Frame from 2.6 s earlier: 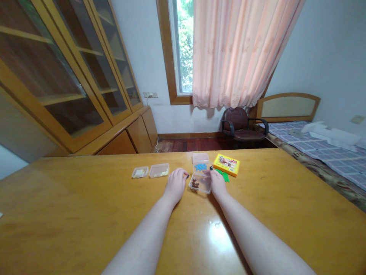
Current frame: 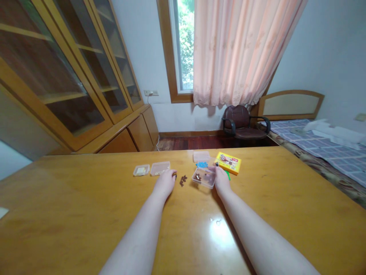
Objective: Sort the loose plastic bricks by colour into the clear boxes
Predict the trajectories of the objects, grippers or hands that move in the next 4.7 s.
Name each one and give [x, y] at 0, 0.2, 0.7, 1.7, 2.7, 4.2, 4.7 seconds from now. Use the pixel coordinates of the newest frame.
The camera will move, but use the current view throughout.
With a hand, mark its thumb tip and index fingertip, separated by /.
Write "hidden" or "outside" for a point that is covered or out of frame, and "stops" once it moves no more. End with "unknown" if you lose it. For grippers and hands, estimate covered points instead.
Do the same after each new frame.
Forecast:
left hand: [174, 176]/[178, 173] [179, 178]/[183, 176] [180, 178]/[182, 178] [185, 176]/[190, 172] [180, 178]/[180, 178] [180, 178]/[181, 179] [191, 178]/[195, 174]

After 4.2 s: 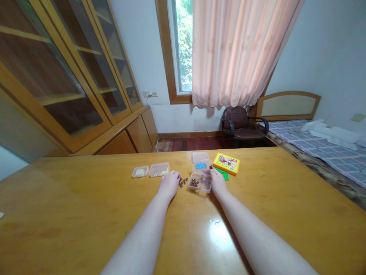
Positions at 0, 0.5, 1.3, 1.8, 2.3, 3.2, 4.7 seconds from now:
left hand: [179, 179]/[180, 180] [190, 179]/[194, 175] [185, 181]/[185, 181] [185, 180]/[185, 179] [185, 175]/[186, 175] [186, 181]/[186, 181] [182, 181]/[182, 182]

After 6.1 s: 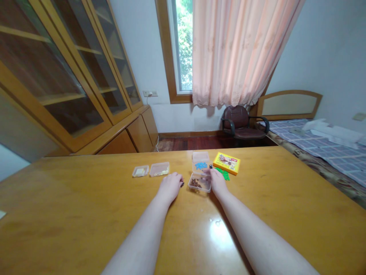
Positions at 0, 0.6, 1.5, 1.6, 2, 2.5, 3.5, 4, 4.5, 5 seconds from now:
clear plastic box with brown bricks: [200, 183] [200, 182] [204, 179] [205, 177] [205, 177] [209, 173] [221, 166] [220, 166] [205, 177] [200, 182]
left hand: [181, 183]/[181, 183] [180, 181]/[180, 181] [189, 183]/[190, 182] [195, 190]/[194, 187] [194, 188]/[193, 189] [193, 186]/[192, 187] [200, 163]/[201, 164] [199, 162]/[199, 163] [193, 164]/[195, 162] [184, 191]/[181, 177]
right hand: [209, 168]/[204, 171] [209, 169]/[204, 171] [216, 164]/[211, 168] [217, 164]/[212, 168] [217, 164]/[212, 168] [223, 163]/[216, 165] [235, 162]/[227, 161] [232, 162]/[225, 162] [217, 164]/[211, 167] [211, 167]/[206, 171]

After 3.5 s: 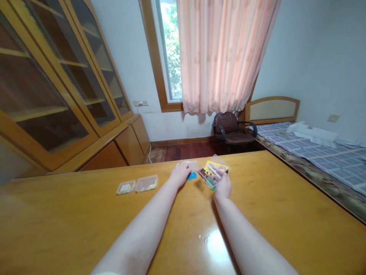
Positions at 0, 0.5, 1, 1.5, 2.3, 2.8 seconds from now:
clear plastic box with brown bricks: [210, 175] [209, 175] [194, 188] [189, 195] stops
left hand: [190, 173]/[191, 174] [188, 172]/[189, 173] [181, 175]/[183, 173] [174, 206]/[171, 189] [168, 194]/[170, 193] [167, 193]/[169, 194]
right hand: [224, 171]/[216, 169] [221, 171]/[214, 171] [206, 174]/[201, 177] [200, 178]/[195, 181] stops

